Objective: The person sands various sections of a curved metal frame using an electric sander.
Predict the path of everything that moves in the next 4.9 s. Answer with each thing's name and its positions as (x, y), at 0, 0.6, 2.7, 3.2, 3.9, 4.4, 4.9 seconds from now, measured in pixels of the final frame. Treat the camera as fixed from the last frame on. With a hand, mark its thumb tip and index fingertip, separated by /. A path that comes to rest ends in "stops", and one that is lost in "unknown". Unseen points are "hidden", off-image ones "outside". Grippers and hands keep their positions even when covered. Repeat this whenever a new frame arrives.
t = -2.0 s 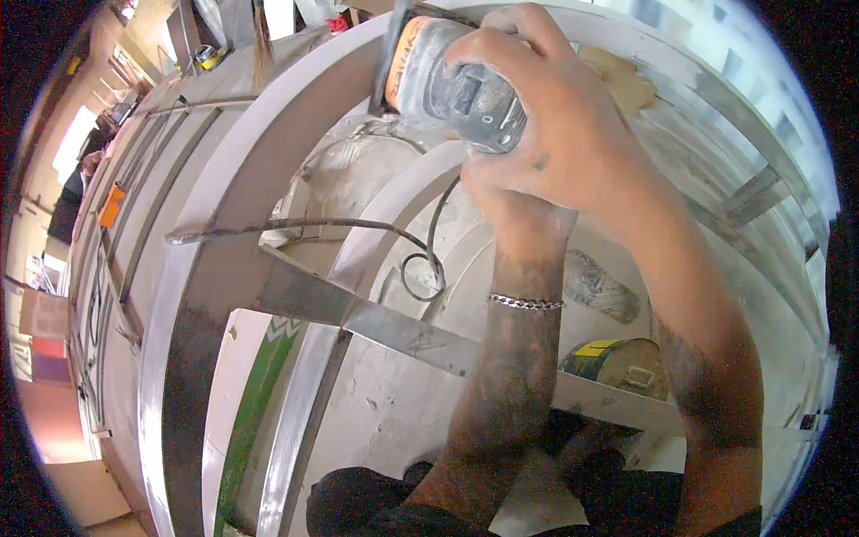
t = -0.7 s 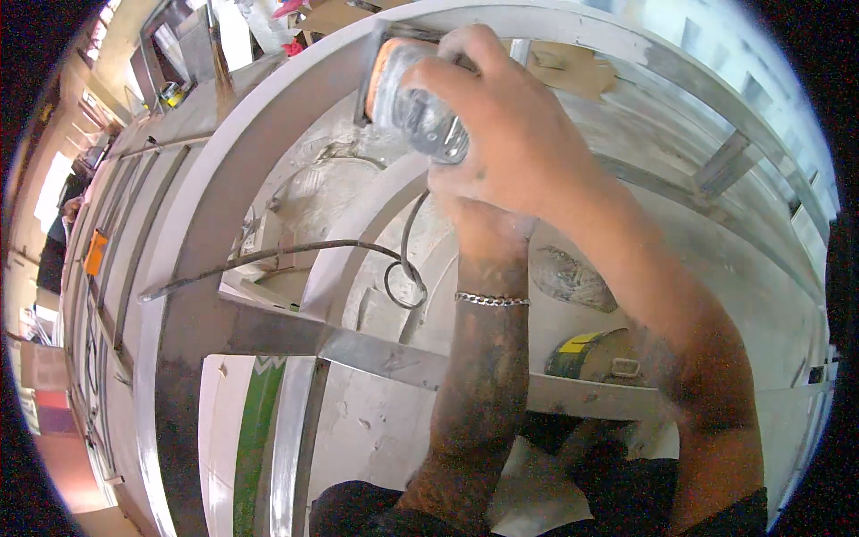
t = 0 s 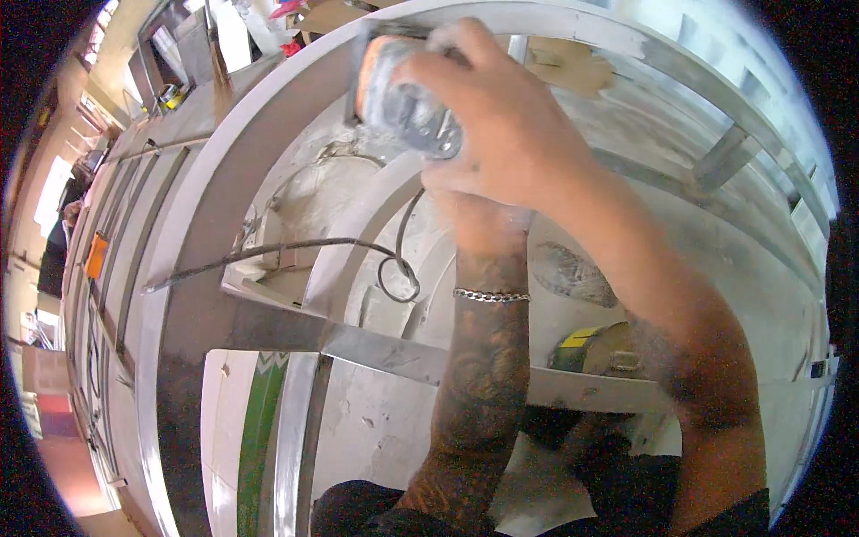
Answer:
orange and gray electric sander: (403, 89) (413, 98) (397, 82) (389, 94) (370, 113) (311, 160) (460, 52)
left hand: (459, 127)/(468, 88) (442, 138)/(455, 97) unknown
right hand: (442, 144)/(403, 82) (446, 153)/(414, 89) (444, 139)/(394, 55) (438, 154)/(392, 80) (420, 173)/(373, 101) (373, 222)/(327, 184) (482, 116)/(478, 39)

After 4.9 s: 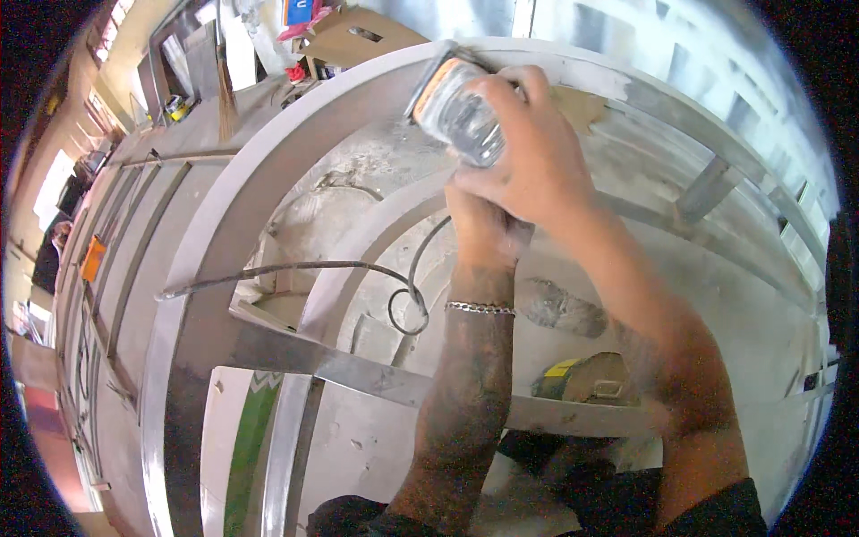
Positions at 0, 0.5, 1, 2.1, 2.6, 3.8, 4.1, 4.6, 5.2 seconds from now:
orange and gray electric sander: (456, 102) (569, 93) (555, 96) (545, 84) (621, 102) (319, 214) (274, 282) (274, 272) (369, 237)
right hand: (474, 162)/(473, 90) (541, 120)/(596, 83) (525, 103)/(589, 103) (508, 94)/(579, 91) (581, 93)/(645, 114) (323, 262)/(362, 170) (308, 341)/(296, 240) (297, 314)/(304, 219) (384, 248)/(397, 173)

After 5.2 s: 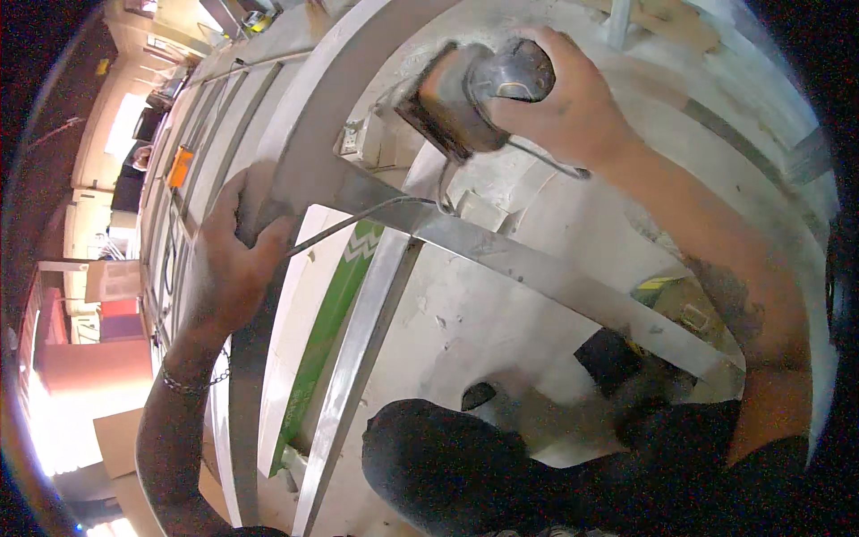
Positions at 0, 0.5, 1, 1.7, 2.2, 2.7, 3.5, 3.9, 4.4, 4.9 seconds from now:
orange and gray electric sander: (476, 94) (471, 98) (506, 88) (492, 150) (581, 106) (542, 109) (643, 110) (616, 97) (501, 139) (502, 139)
left hand: (282, 214)/(259, 170) (272, 255)/(248, 183) (275, 270)/(250, 186) (281, 225)/(256, 170) (277, 231)/(250, 180) (284, 219)/(254, 171) (274, 219)/(254, 177) (289, 203)/(265, 165) stops
right hand: (492, 105)/(504, 37) (468, 94)/(477, 44) (504, 96)/(522, 52) (506, 148)/(528, 138) (599, 114)/(599, 106) (560, 114)/(569, 116) (647, 116)/(642, 112) (623, 96)/(614, 89) (532, 131)/(518, 134) (531, 127)/(517, 130)

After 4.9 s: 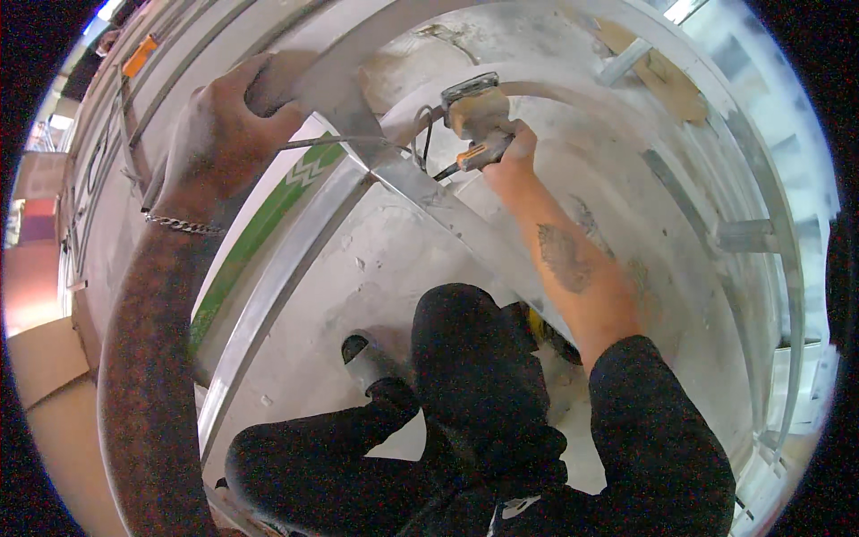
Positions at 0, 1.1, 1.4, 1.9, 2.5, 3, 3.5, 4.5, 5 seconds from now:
orange and gray electric sander: (479, 115) (529, 107) (524, 108) (571, 98) (565, 104) (573, 102) (517, 104) (468, 108) (551, 112)
left hand: (296, 101)/(280, 60) (325, 82)/(318, 71) (322, 104)/(301, 82) (320, 98)/(309, 63) (317, 98)/(306, 69) (307, 93)/(291, 65) (288, 102)/(275, 74) (262, 99)/(253, 63) (240, 106)/(222, 78)
right hand: (509, 116)/(495, 113) (532, 114)/(533, 106) (509, 121)/(514, 117) (549, 107)/(550, 103) (559, 108)/(553, 97) (561, 100)/(559, 96) (510, 111)/(499, 108) (500, 111)/(502, 121) (564, 120)/(569, 137)

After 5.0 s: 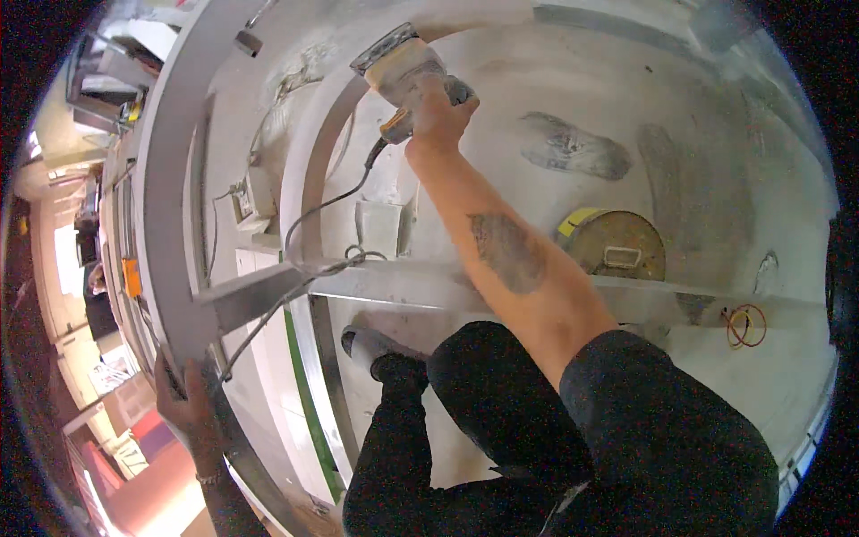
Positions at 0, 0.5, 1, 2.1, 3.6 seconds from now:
orange and gray electric sander: (407, 78) (398, 81) (490, 45) (473, 47) (372, 118)
left hand: (189, 357)/(167, 341) (183, 368)/(165, 349) (183, 375)/(164, 354) (173, 368)/(162, 348) (184, 368)/(166, 348)
right hand: (422, 75)/(452, 78) (415, 79)/(443, 90) (519, 54)/(515, 54) (482, 51)/(508, 72) (406, 102)/(395, 102)

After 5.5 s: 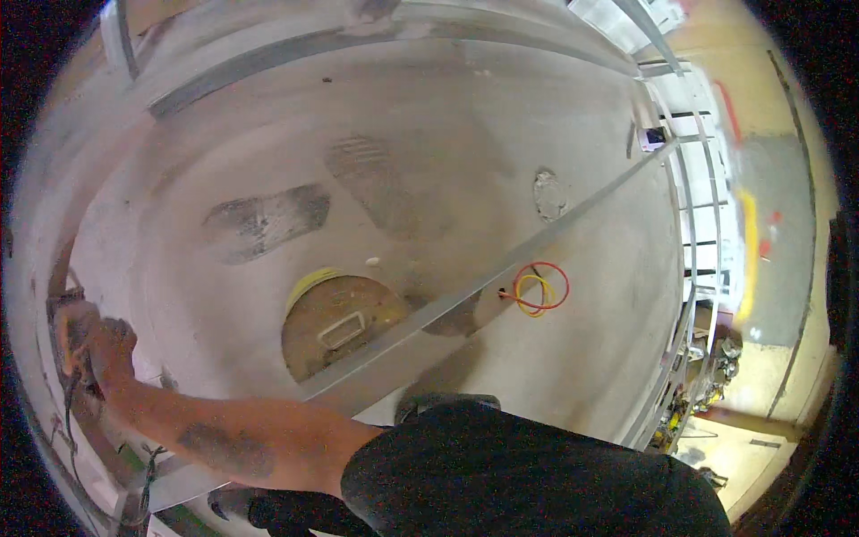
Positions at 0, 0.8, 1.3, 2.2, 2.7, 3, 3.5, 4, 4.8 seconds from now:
orange and gray electric sander: (75, 338) (78, 351) (86, 389) (102, 412) (108, 419) (113, 423) (122, 432) stops
right hand: (89, 313)/(92, 325) (88, 334)/(98, 342) (100, 340)/(102, 357) (109, 371)/(111, 391) (117, 382)/(115, 398) (119, 387)/(119, 403) (126, 395)/(127, 406) (114, 399)/(118, 412) (113, 394)/(116, 410)

